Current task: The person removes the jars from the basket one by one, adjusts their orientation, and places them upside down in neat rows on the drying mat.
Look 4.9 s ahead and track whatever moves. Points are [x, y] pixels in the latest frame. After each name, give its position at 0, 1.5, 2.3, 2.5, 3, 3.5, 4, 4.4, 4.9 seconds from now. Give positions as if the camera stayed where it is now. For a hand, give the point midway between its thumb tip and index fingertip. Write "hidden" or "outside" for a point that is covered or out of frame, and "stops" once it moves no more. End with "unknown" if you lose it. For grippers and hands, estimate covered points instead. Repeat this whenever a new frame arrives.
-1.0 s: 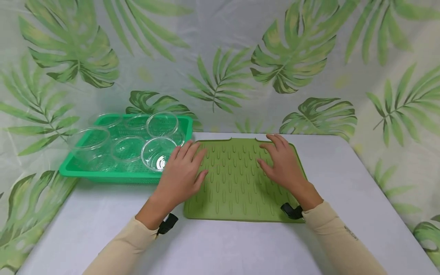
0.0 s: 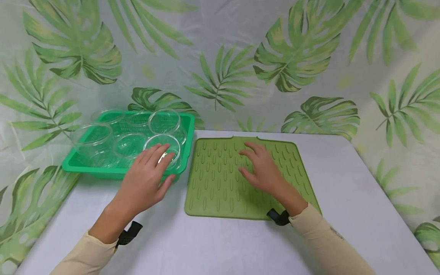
clear plastic jar: [163, 154] [163, 154] [163, 154] [163, 154] [165, 152] [167, 151] [166, 149] [162, 140] [163, 134]
left hand: [176, 165] [157, 158] [161, 153] [163, 152] [162, 150] [166, 148] [166, 146] [161, 133] [160, 127]
right hand: [243, 160] [307, 202] stops

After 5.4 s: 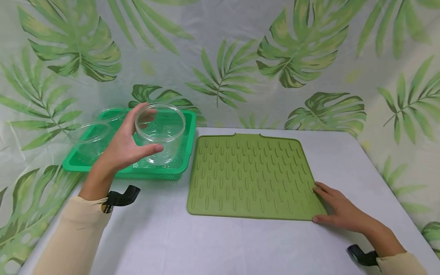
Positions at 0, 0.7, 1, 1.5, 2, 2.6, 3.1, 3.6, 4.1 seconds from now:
clear plastic jar: [161, 134] [186, 148] [195, 153] [199, 159] [203, 156] [209, 157] [217, 157] [227, 162] [231, 164]
left hand: [161, 125] [188, 140] [199, 146] [207, 151] [212, 152] [220, 155] [231, 154] [240, 159] [243, 163]
right hand: [314, 202] [316, 201] [315, 201] [315, 201] [314, 201] [315, 201] [315, 196] [303, 173] [269, 162]

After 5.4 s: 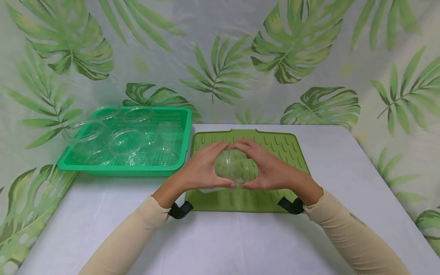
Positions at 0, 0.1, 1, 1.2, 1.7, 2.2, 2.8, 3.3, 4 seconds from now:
clear plastic jar: [231, 166] [231, 165] [229, 167] [228, 166] [228, 164] [230, 163] [229, 161] [232, 160] [235, 157]
left hand: [236, 163] [235, 162] [226, 166] [223, 166] [219, 161] [220, 158] [218, 156] [219, 154] [223, 150]
right hand: [238, 166] [238, 166] [246, 166] [249, 166] [251, 165] [254, 163] stops

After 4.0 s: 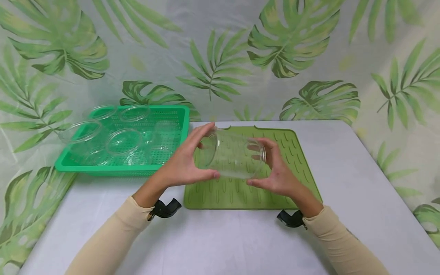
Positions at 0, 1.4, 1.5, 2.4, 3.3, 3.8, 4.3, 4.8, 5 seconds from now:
clear plastic jar: [233, 155] [227, 144] [228, 142] [237, 137] [258, 126] [271, 127] [279, 134] [283, 134] [284, 134]
left hand: [221, 148] [225, 134] [226, 133] [240, 128] [259, 119] [270, 122] [281, 129] [283, 130] [286, 130]
right hand: [254, 161] [311, 190] stops

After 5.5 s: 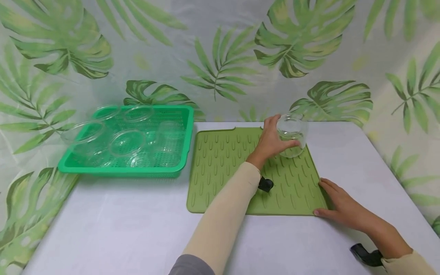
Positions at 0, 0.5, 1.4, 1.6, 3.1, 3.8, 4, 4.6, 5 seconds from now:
left hand: [292, 128] [291, 127] [291, 128] [290, 128] [221, 181] [187, 166] [182, 151] [177, 131] [172, 136]

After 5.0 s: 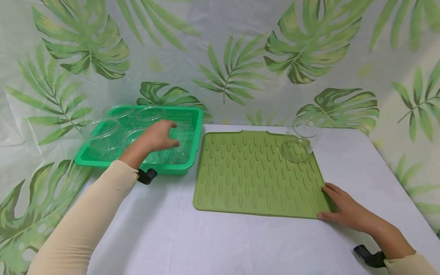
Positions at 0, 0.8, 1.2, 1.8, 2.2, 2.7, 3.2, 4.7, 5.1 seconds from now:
clear plastic jar: [179, 136] [179, 140] [178, 141] [176, 135] [179, 129] [181, 128] [180, 128] [179, 104] [188, 111]
left hand: [182, 135] [188, 139] [187, 138] [176, 118] [174, 119] [180, 122] [179, 125] [176, 97] [188, 102]

